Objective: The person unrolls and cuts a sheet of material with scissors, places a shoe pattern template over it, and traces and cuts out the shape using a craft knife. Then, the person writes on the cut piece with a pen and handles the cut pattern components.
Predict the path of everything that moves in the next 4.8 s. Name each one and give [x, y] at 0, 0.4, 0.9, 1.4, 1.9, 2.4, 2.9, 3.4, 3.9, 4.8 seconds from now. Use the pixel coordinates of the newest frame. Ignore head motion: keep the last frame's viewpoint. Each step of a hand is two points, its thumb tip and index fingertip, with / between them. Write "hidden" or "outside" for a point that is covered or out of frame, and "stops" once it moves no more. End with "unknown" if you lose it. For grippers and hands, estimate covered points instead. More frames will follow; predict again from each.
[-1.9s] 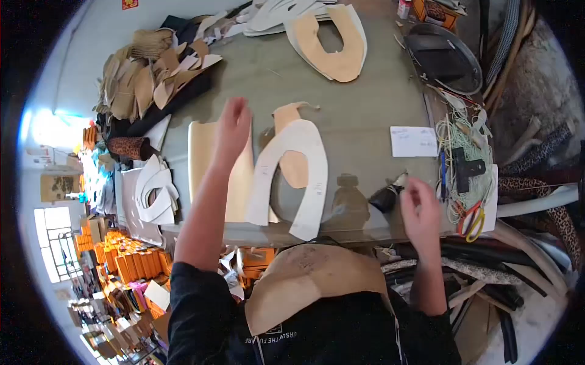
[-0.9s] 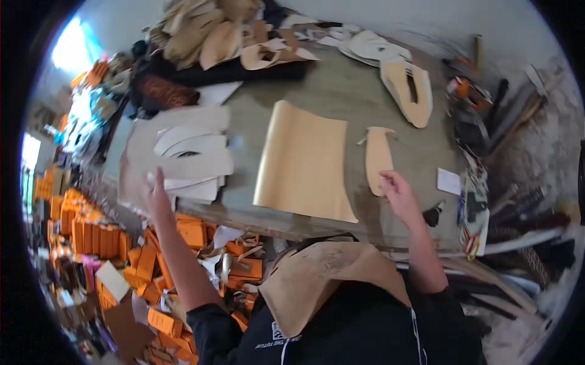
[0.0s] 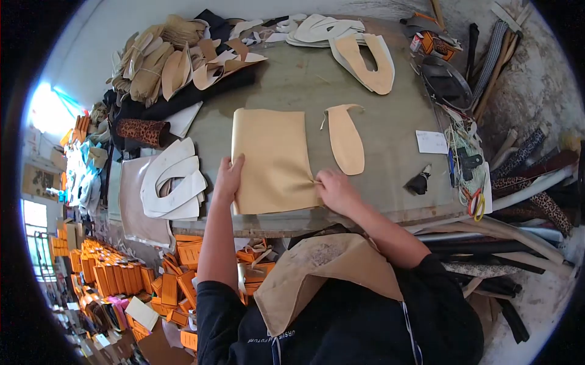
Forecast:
gold leather sheet: [271, 162] [234, 171] [172, 325] [211, 335] [228, 311] [291, 225] [290, 159] hidden hidden hidden
left hand: [242, 154]/[236, 158] [201, 175]/[211, 172] [162, 340]/[160, 327] [217, 336]/[215, 328] [234, 314]/[237, 308] [320, 307]/[313, 305] [322, 307]/[316, 303] [298, 313]/[299, 312] [174, 266]/[173, 261] [150, 211]/[147, 208]
right hand: [314, 187]/[318, 179] [355, 145]/[360, 136] [336, 165]/[339, 160] [233, 341]/[217, 326] [260, 321]/[241, 308] [301, 239]/[307, 234] [290, 168]/[303, 154] [289, 288]/[279, 273] [223, 233]/[214, 218] [283, 164]/[295, 147]

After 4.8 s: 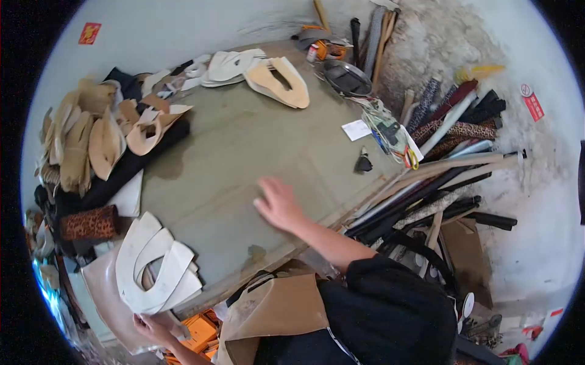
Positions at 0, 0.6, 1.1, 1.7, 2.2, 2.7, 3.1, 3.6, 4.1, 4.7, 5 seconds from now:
blue pen: [378, 139] [378, 139] [378, 139] [378, 139] [378, 139] [380, 140] [389, 131] [381, 129] [380, 129] [385, 131] [383, 137]
left hand: [138, 314]/[132, 313] [130, 307]/[125, 309] [133, 305]/[130, 307] [131, 315]/[130, 316] [136, 308]/[124, 314] [324, 180]/[330, 161] [359, 156]/[359, 139] stops
right hand: [257, 201]/[261, 182] [343, 139]/[349, 137] [335, 141]/[347, 132] [251, 215]/[247, 203] [263, 207]/[262, 197] [384, 149]/[387, 149] [381, 128]/[379, 130] [375, 126]/[371, 128] [370, 127]/[368, 129] [374, 130]/[371, 131] [371, 138]/[370, 139]

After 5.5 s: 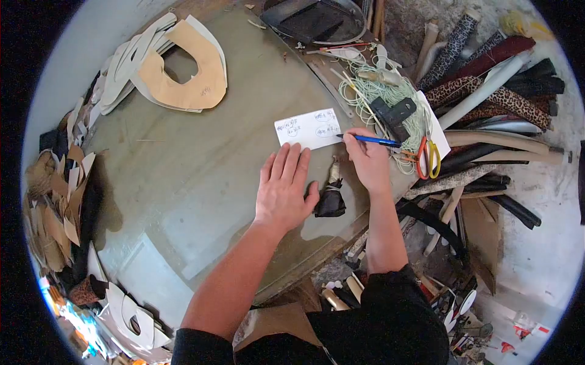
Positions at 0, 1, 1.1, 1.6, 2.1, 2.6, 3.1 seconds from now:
white U-shaped shoe template: [130, 322] [130, 322] [130, 322] [130, 322] [141, 328] [130, 307] [133, 317]
blue pen: [370, 140] [354, 160] [354, 160] hidden hidden hidden hidden
right hand: [344, 139]/[346, 134] [282, 217]/[296, 189] [225, 253]/[226, 228] [164, 353]/[149, 347] [160, 348]/[147, 339] [153, 345]/[143, 331] [160, 350]/[143, 339]

